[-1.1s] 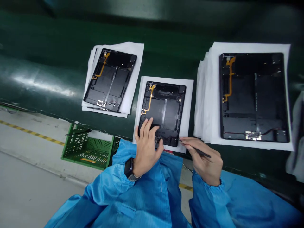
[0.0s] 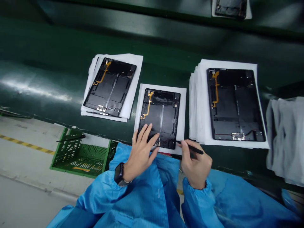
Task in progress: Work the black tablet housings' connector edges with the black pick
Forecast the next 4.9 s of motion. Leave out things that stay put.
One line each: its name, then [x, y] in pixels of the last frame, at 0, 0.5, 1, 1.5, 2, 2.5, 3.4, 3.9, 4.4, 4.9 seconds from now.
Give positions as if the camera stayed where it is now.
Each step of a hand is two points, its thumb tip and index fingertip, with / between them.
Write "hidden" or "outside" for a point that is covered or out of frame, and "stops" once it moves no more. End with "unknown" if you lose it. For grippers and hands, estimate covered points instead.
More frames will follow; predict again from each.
black pick: [190, 148] [194, 156] [178, 157] [148, 143] [147, 139] [145, 137] [145, 137] [143, 138] [144, 139] [144, 134]
left hand: [156, 147]/[160, 135] [140, 144]/[140, 140] [139, 148]/[140, 149] [138, 141]/[139, 137] [135, 138]/[137, 134] [133, 136]/[135, 132] [133, 140]/[135, 139] [134, 141]/[136, 141] [135, 140]/[136, 141] [136, 137]/[137, 138]
right hand: [183, 143]/[181, 141] [184, 150]/[184, 148] [173, 153]/[171, 152] [144, 141]/[141, 142] [142, 139]/[140, 143] [141, 138]/[141, 143] [141, 137]/[142, 142] [142, 138]/[143, 139] stops

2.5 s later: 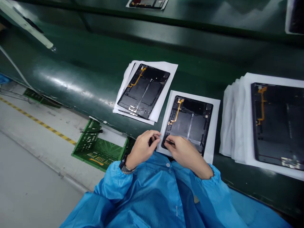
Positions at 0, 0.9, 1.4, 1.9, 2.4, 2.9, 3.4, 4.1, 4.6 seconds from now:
black pick: [171, 142] [171, 142] [167, 143] [169, 144] [169, 139] [177, 147] [193, 153] [182, 149] [175, 148]
left hand: [159, 139]/[161, 136] [160, 143]/[162, 142] [160, 144]/[162, 145] [160, 143]/[162, 144] [162, 141]/[163, 142] [163, 141]/[163, 141] [162, 148]/[164, 135] [164, 148]/[166, 132] [164, 148]/[167, 134]
right hand: [166, 143]/[166, 147] [166, 141]/[167, 147] [167, 143]/[166, 144] [167, 143]/[168, 145] [166, 142]/[169, 144] [173, 146]/[173, 145] [192, 142]/[186, 151] [172, 144]/[171, 145] [166, 144]/[168, 146]

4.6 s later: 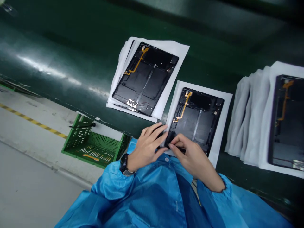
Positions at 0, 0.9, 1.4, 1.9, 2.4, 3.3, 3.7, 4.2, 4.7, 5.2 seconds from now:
black pick: [181, 149] hidden hidden hidden [204, 156] [194, 154] [192, 157] [188, 165] [191, 168] [201, 169]
right hand: [170, 144]/[172, 147] [169, 142]/[174, 146] [169, 143]/[173, 147] [169, 143]/[172, 146] [212, 141]/[195, 150] [185, 149]/[182, 148] [184, 152]/[181, 150] [179, 157]/[178, 155] [182, 159]/[183, 158] [191, 161]/[192, 159]

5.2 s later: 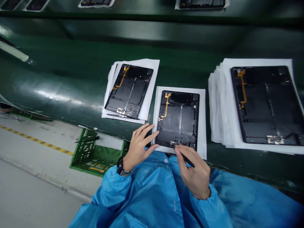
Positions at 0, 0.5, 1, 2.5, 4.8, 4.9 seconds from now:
black tablet housing on white foam sheet: [178, 120] [178, 120] [178, 119] [178, 120] [195, 129] [194, 130]
left hand: [157, 144]/[159, 132] [157, 144]/[160, 132] [158, 144]/[160, 132] [158, 144]/[160, 132] [180, 96]/[173, 97] [180, 98]/[172, 99]
right hand: [178, 153]/[175, 150] [181, 153]/[179, 150] [180, 154]/[177, 151] [180, 153]/[176, 150] outside outside

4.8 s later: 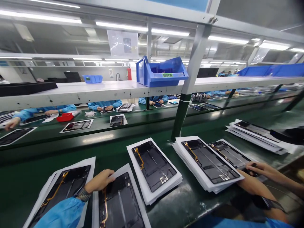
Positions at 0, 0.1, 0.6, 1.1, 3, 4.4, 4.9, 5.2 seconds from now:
black pick: hidden hidden hidden [170, 215] [102, 213] outside outside outside
black tablet housing on white foam sheet: [120, 206] [119, 209] [118, 217] [138, 179] [155, 164] stops
black tablet housing on white foam sheet: [64, 192] [64, 192] [64, 192] [64, 192] [59, 207] outside [117, 213] [119, 216]
left hand: [115, 178]/[111, 182] [114, 180]/[111, 183] [111, 185]/[103, 190] [127, 148]/[122, 152] [78, 170]/[77, 165] [109, 185]/[109, 183] [114, 180]/[112, 180] [110, 177]/[109, 173]
right hand: [179, 192]/[170, 193] [176, 193]/[171, 191] [228, 176]/[218, 186] [157, 199]/[161, 217] [89, 213]/[94, 220] outside outside unknown

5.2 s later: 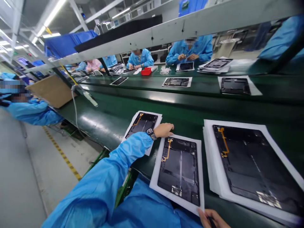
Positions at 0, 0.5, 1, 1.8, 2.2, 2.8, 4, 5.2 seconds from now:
black pick: [206, 219] [200, 217] [202, 221] [205, 213] [203, 205] [199, 213] [195, 212] [204, 207]
black tablet housing on white foam sheet: [180, 169] [172, 162] [172, 162] [173, 160] stops
left hand: [174, 134]/[173, 130] [166, 132]/[167, 129] [156, 149]/[157, 141] [174, 188]/[176, 186] [174, 189]/[176, 184] [174, 188]/[177, 185] [175, 187]/[177, 185] [172, 182]/[170, 164]

